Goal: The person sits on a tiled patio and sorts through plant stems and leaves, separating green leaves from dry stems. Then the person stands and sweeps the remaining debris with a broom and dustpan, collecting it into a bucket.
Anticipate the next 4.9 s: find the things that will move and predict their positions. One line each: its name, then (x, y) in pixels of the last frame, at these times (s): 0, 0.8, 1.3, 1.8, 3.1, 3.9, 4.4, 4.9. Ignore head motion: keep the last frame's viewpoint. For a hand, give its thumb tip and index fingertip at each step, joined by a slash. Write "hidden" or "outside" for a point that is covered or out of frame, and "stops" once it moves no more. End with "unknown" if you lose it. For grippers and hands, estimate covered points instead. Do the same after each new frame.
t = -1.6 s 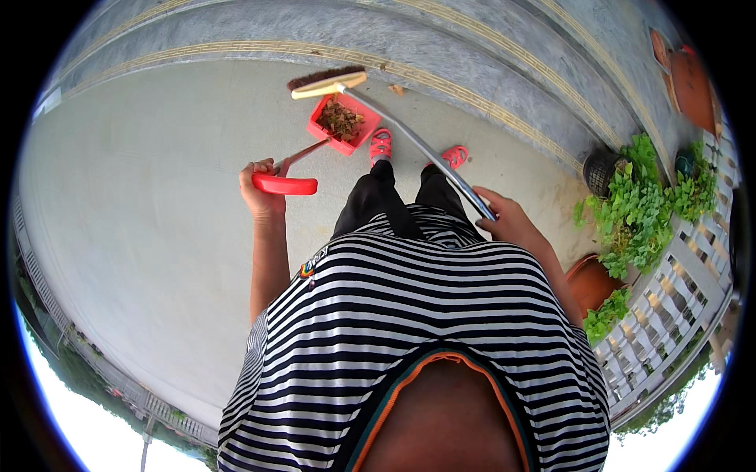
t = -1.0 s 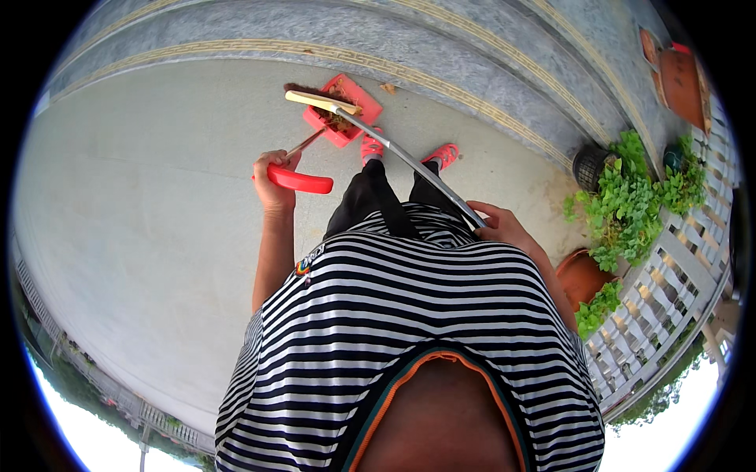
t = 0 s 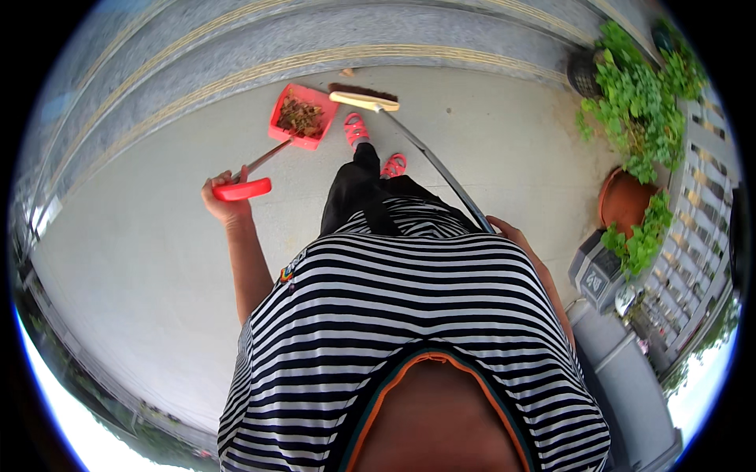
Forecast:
broom with metal handle and cream head: (428, 152) (457, 164) (386, 164) (350, 171) (323, 202) (485, 142) (449, 219) (531, 269)
red long-handled dustpan: (301, 118) (330, 136) (282, 143) (246, 154) (255, 166) (355, 147) (428, 157) (547, 192)
pile of dry leaves and stems: (300, 117) (327, 135) (279, 141) (243, 153) (252, 167) (349, 147) (423, 163) (545, 191)
left hand: (208, 185)/(218, 190) (212, 173)/(221, 180) (205, 157)/(212, 163) (184, 179)/(190, 185) (171, 202)/(180, 209) (237, 152)/(243, 166) (336, 117)/(337, 134) (529, 120)/(521, 134)
right hand: (488, 240)/(487, 215) (444, 214)/(453, 206) (397, 226)/(405, 202) (377, 250)/(384, 226) (348, 255)/(350, 239) (456, 183)/(469, 174) (453, 294)/(454, 271) (497, 292)/(494, 292)

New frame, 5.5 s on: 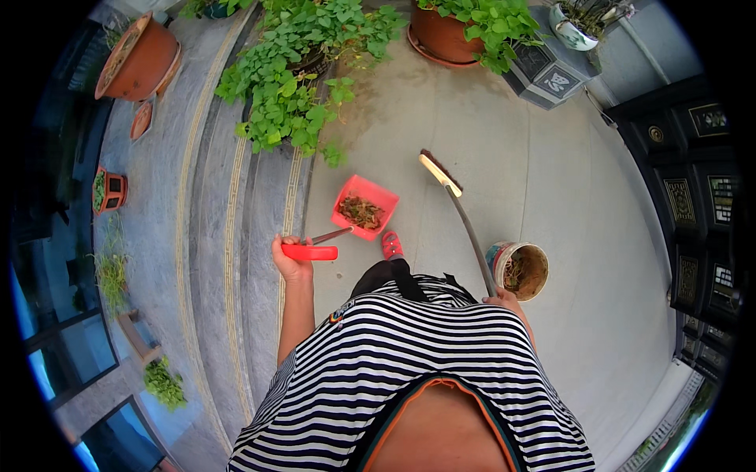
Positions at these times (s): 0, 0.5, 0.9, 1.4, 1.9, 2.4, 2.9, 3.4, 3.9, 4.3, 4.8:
broom with metal handle and cream head: (469, 227) (474, 112) (471, 53) outside outside outside (421, 10) (393, 47) (399, 32) (393, 62) (395, 34)
red long-handled dustpan: (363, 209) (386, 126) (387, 108) (374, 106) (369, 78) (380, 63) (370, 59) (361, 98) (372, 133) (383, 124) (382, 117)
pile of dry leaves and stems: (360, 212) (384, 130) (387, 109) (375, 108) (371, 79) (383, 64) (372, 60) (362, 101) (374, 135) (385, 126) (383, 119)
left hand: (276, 235)/(286, 244) (289, 155)/(299, 162) (297, 150)/(310, 152) (293, 155)/(308, 158) (322, 114)/(335, 112) (354, 90)/(365, 82) (354, 106)/(366, 98) (372, 173)/(384, 168) (385, 205)/(394, 201) (395, 199)/(405, 194) (414, 191)/(424, 187)
right hand: (485, 299)/(485, 297) (500, 172)/(499, 168) (494, 85)/(494, 86) (456, 17)/(460, 18) outside (411, 4)/(413, 6) (460, 10)/(453, 13) (422, 61)/(422, 61) (443, 40)/(437, 40) (438, 63)/(428, 62) (436, 46)/(433, 45)

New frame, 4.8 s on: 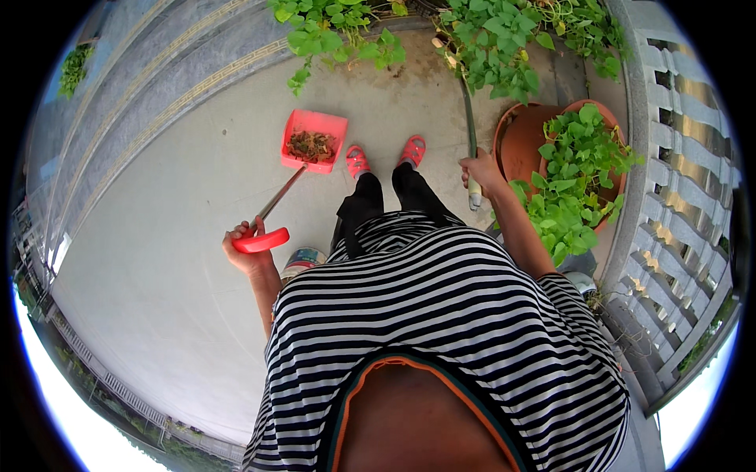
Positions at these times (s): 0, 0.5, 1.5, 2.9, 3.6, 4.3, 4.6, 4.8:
broom with metal handle and cream head: (468, 106) (402, 109) (396, 99) (345, 163) (446, 127) (355, 107) (352, 129) (337, 162)
red long-handled dustpan: (313, 143) (306, 155) (293, 171) (284, 155) (280, 159) (279, 168) (279, 175) (281, 175)
pile of dry leaves and stems: (311, 146) (303, 159) (290, 175) (281, 161) (276, 161) (275, 173) (276, 180) (278, 181)
left hand: (229, 233)/(238, 239) (235, 242)/(245, 247) (245, 253)/(254, 256) (211, 196)/(219, 203) (210, 207)/(219, 215) (215, 237)/(226, 242) (223, 246)/(236, 248) (221, 247)/(234, 247)
right hand: (460, 166)/(466, 159) (452, 175)/(445, 151) (455, 142)/(446, 129) (419, 199)/(412, 193) (478, 197)/(481, 190) (430, 154)/(418, 132) (407, 174)/(404, 159) (433, 182)/(420, 173)

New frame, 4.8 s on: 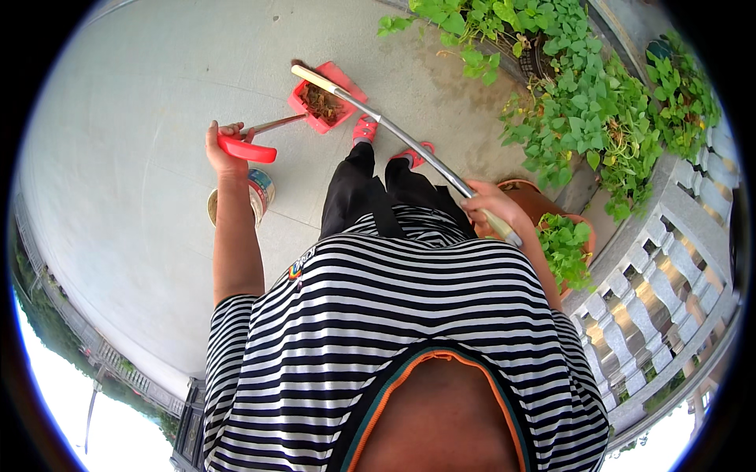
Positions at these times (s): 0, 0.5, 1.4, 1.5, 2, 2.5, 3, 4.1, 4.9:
broom with metal handle and cream head: (393, 129) (463, 125) (404, 140) (354, 141) (288, 106) (267, 126) (274, 6) (247, 120) (250, 86)
red long-handled dustpan: (327, 98) (336, 100) (257, 131) (241, 141) (215, 144) (211, 124) (215, 110) (196, 169) (138, 287)
pile of dry leaves and stems: (320, 101) (330, 102) (253, 136) (236, 144) (213, 148) (208, 131) (212, 116) (195, 172) (139, 290)
left hand: (214, 124)/(227, 134) (216, 122)/(230, 131) (173, 175)/(182, 185) (175, 169)/(183, 178) (161, 178)/(169, 185) (158, 173)/(167, 180) (170, 194)/(181, 197) (178, 196)/(190, 197) (159, 365)/(169, 365)
right hand: (466, 207)/(455, 191) (459, 199)/(466, 189) (404, 209)/(412, 200) (377, 222)/(381, 210) (325, 185)/(332, 164) (338, 164)/(333, 156) (318, 39)/(321, 26) (307, 139)/(309, 130) (300, 98)/(304, 91)

